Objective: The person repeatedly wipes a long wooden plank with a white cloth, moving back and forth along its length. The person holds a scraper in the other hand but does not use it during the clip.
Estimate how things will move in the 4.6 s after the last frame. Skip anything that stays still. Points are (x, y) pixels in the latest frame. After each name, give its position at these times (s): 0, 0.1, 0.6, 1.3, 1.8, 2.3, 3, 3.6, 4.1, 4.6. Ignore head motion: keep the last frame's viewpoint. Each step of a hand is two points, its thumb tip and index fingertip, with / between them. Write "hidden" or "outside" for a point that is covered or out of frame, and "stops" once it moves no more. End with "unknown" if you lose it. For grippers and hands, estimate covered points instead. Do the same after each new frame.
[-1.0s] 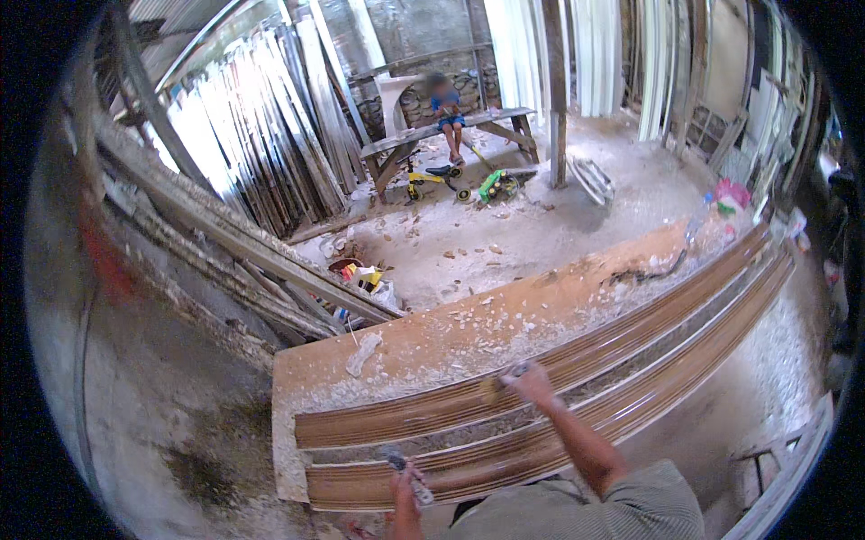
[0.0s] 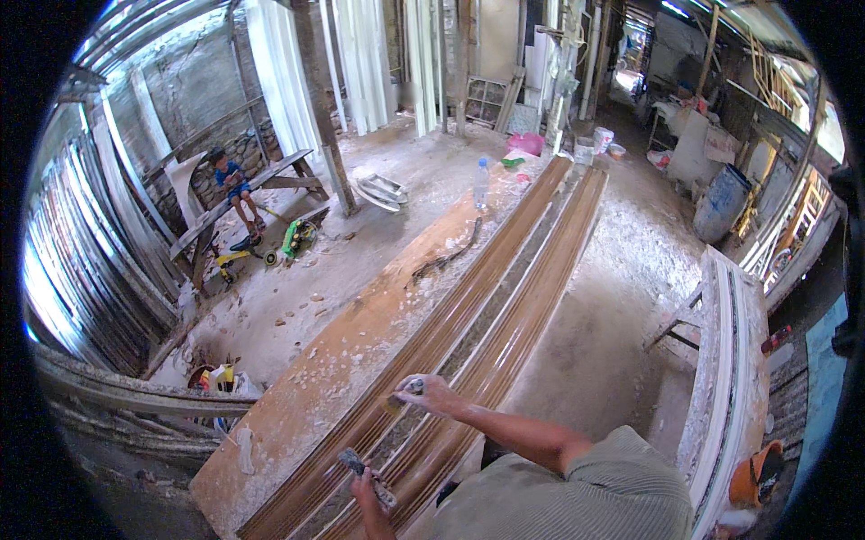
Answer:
paintbrush with yellowish bristles: (406, 393) (406, 388) (461, 311) (502, 249) (531, 217) (554, 179) (563, 163) (554, 166) (554, 178) (498, 209)
plaster-covered metal scraper: (365, 477) (368, 477) (419, 414) (543, 405) (602, 354) (595, 271) (605, 294) (596, 283) (594, 286) (594, 331)
left hand: (366, 467)/(367, 462) (369, 466)/(370, 460) (418, 405)/(418, 402) (537, 403)/(533, 402) (598, 351)/(595, 354) (591, 266)/(587, 269) (600, 289)/(596, 293) (593, 279)/(589, 282) (591, 283)/(587, 286) (593, 329)/(587, 334)
right hand: (400, 395)/(403, 390) (401, 389)/(403, 384) (456, 314)/(460, 315) (492, 250)/(495, 250) (520, 221)/(524, 221) (547, 183)/(550, 183) (556, 169)/(554, 167) (549, 172)/(551, 168) (547, 189)/(545, 185) (496, 206)/(491, 210)

